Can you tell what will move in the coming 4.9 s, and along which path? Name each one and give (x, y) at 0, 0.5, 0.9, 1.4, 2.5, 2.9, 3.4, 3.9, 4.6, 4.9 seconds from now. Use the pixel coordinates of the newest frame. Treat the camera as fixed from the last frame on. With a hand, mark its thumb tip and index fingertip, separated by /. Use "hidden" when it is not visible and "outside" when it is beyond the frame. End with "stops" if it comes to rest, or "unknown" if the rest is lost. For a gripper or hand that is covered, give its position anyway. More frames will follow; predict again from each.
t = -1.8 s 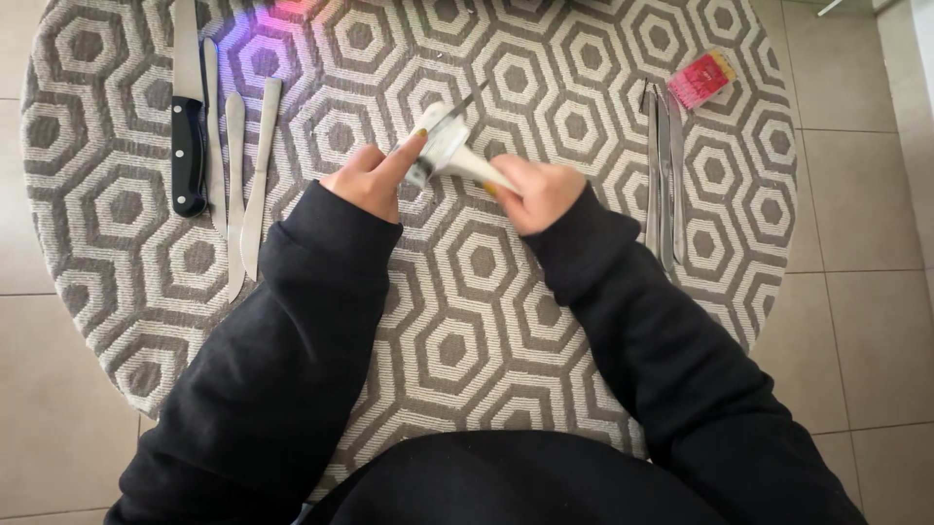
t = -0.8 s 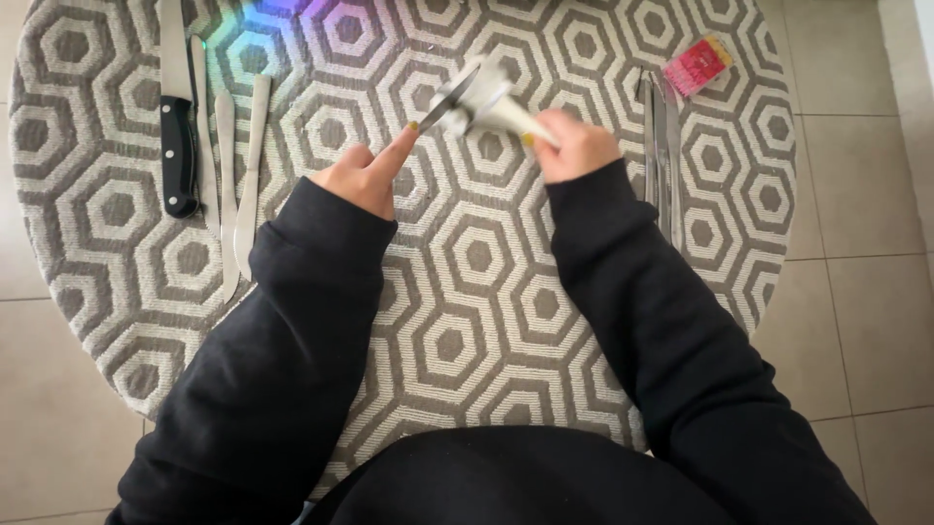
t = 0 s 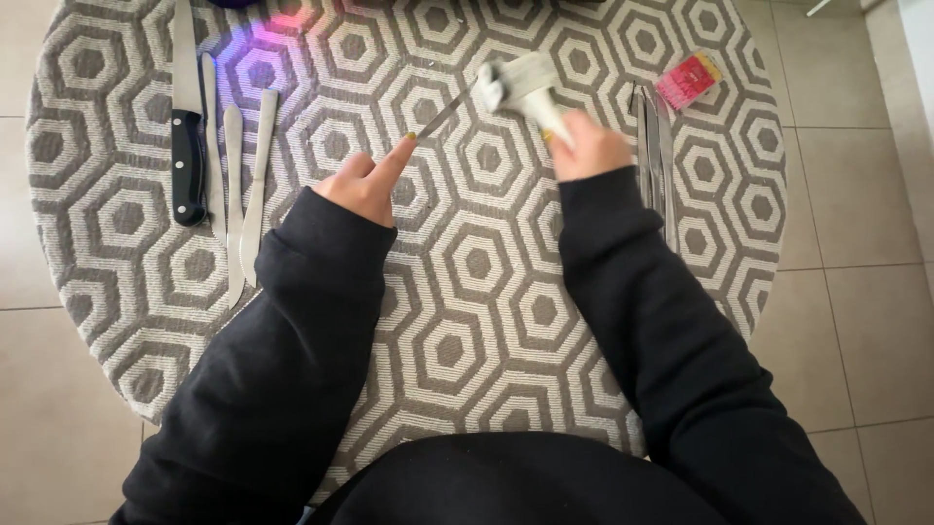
white handheld knife sharpener: (530, 90) (539, 85) (464, 138) (452, 146) (461, 140) (531, 90) (502, 103) (467, 132) (475, 124) (447, 153)
right hand: (552, 131)/(559, 124) (562, 129)/(567, 123) (510, 162)/(510, 153) (504, 169)/(507, 166) (501, 169)/(506, 162) (552, 129)/(560, 125) (541, 137)/(543, 127) (512, 159)/(511, 151) (510, 160)/(516, 151) (489, 180)/(492, 171)

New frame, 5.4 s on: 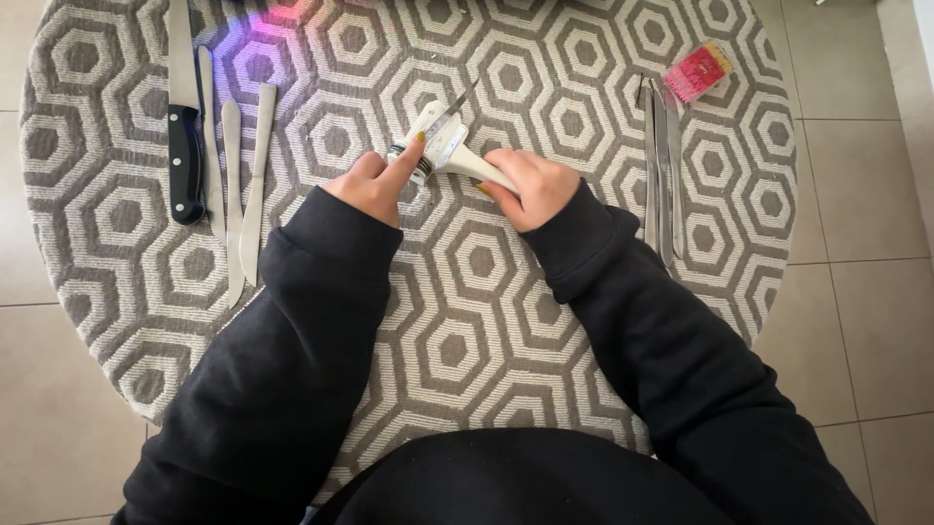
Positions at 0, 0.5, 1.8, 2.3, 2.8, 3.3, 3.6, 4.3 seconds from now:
white handheld knife sharpener: (450, 149) (449, 148) (449, 149) (451, 147) (502, 103) (493, 116) (463, 142) (476, 128)
right hand: (483, 184)/(488, 159) (482, 186)/(486, 159) (481, 188)/(483, 158) (484, 180)/(486, 154) (539, 136)/(540, 117) (530, 148)/(528, 137) (506, 170)/(506, 156) (517, 154)/(519, 154)

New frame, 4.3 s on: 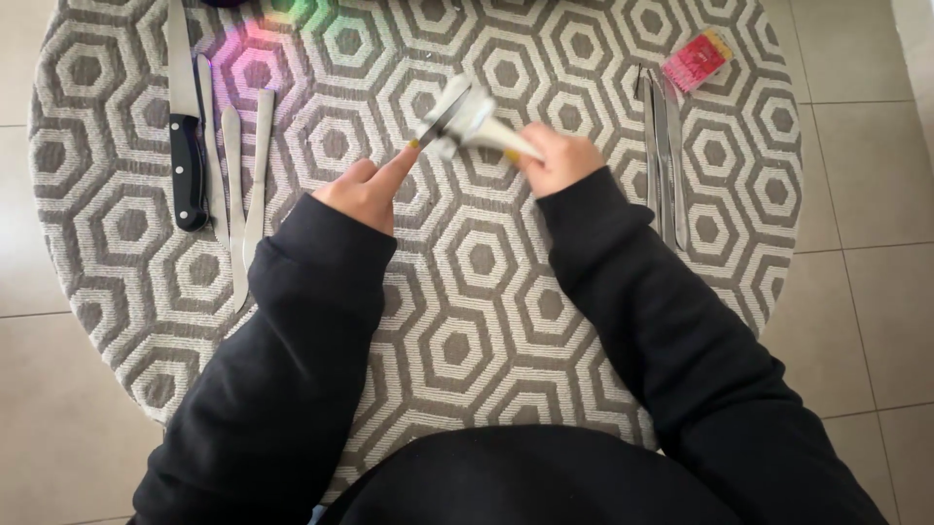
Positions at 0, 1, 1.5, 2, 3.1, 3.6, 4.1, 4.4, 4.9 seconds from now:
white handheld knife sharpener: (474, 125) (448, 155) (455, 137) (470, 125) (475, 117) (486, 109) (494, 105) (483, 112) (464, 125)
right hand: (516, 150)/(518, 150) (499, 173)/(497, 163) (503, 166)/(510, 161) (509, 158)/(518, 156) (520, 155)/(498, 120) (527, 146)/(502, 115) (537, 139)/(507, 112) (528, 145)/(502, 122) (515, 153)/(487, 127)

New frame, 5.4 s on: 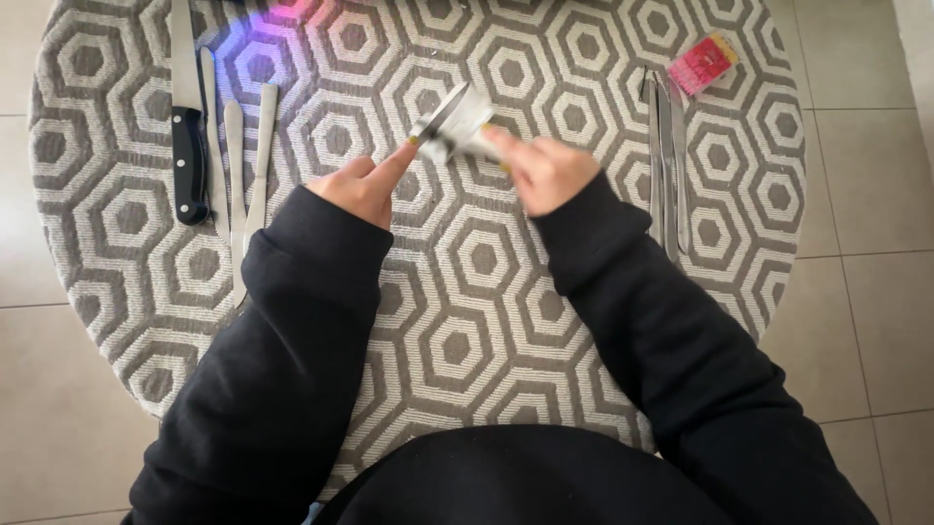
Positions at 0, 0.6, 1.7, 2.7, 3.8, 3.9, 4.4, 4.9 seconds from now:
white handheld knife sharpener: (467, 128) (468, 127) (507, 94) (449, 140) (455, 139) (456, 138) (513, 97) (462, 137)
right hand: (510, 160)/(490, 128) (504, 154)/(485, 125) (539, 136)/(526, 103) (498, 178)/(468, 152) (502, 172)/(469, 143) (507, 167)/(471, 140) (545, 135)/(527, 97) (502, 167)/(478, 140)

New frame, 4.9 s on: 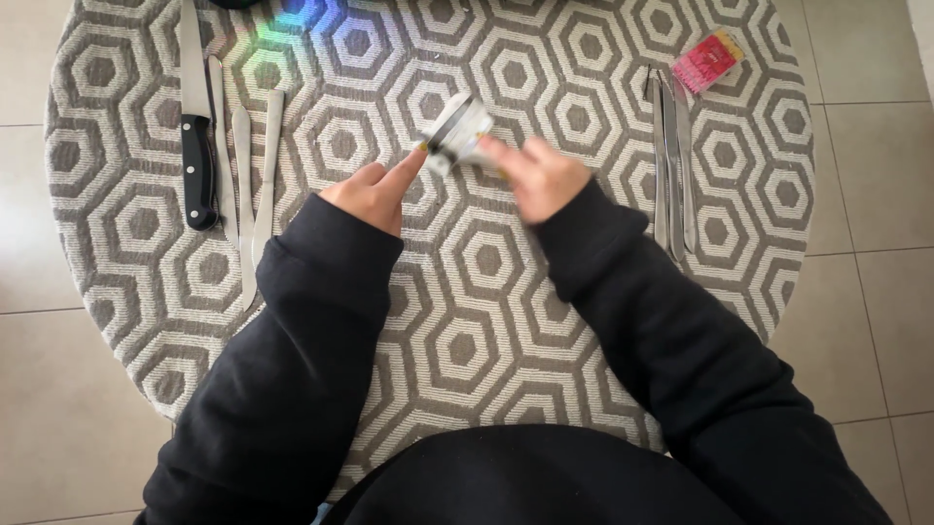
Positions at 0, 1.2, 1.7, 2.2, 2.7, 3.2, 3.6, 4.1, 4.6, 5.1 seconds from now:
white handheld knife sharpener: (466, 139) (517, 98) (503, 106) (461, 142) (442, 164) (497, 115) (498, 110) (496, 108) (472, 137) (518, 95)
right hand: (505, 168)/(481, 142) (552, 134)/(533, 100) (541, 141)/(515, 117) (509, 172)/(477, 149) (491, 191)/(460, 163) (531, 148)/(514, 119) (533, 146)/(513, 117) (540, 141)/(519, 102) (513, 169)/(495, 136) (548, 135)/(535, 94)

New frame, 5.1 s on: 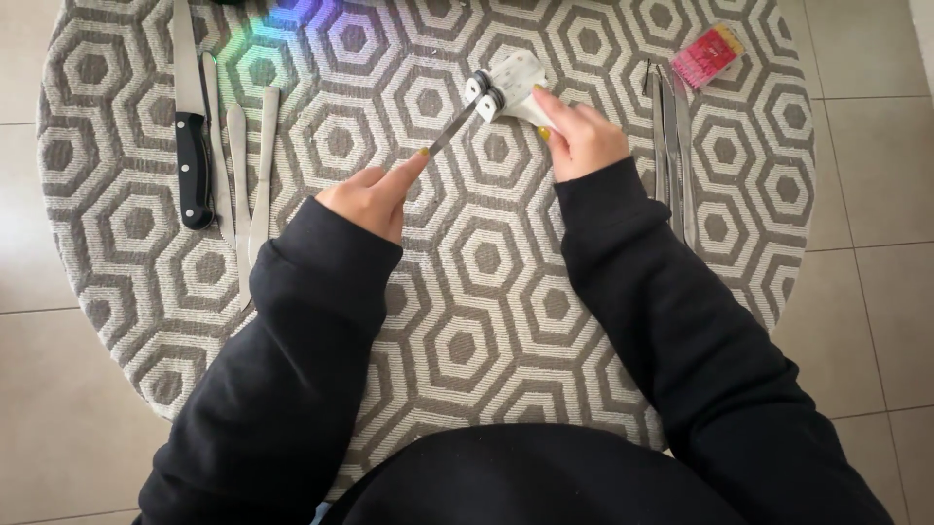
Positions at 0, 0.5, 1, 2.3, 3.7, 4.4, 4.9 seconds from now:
white handheld knife sharpener: (517, 90) (465, 133) (516, 89) (450, 152) (476, 120) (454, 147) (495, 105)
silver table knife: (433, 147) (430, 143) (436, 144) (430, 144) (422, 129) (425, 134) (424, 143)
left hand: (394, 195)/(422, 154) (389, 192)/(420, 150) (397, 193)/(425, 152) (391, 192)/(417, 152) (386, 179)/(411, 138) (390, 184)/(414, 145) (391, 184)/(413, 151)
right hand: (548, 131)/(534, 90) (504, 163)/(487, 135) (549, 131)/(537, 90) (497, 177)/(470, 149) (518, 157)/(500, 122) (497, 173)/(475, 144) (538, 138)/(522, 103)

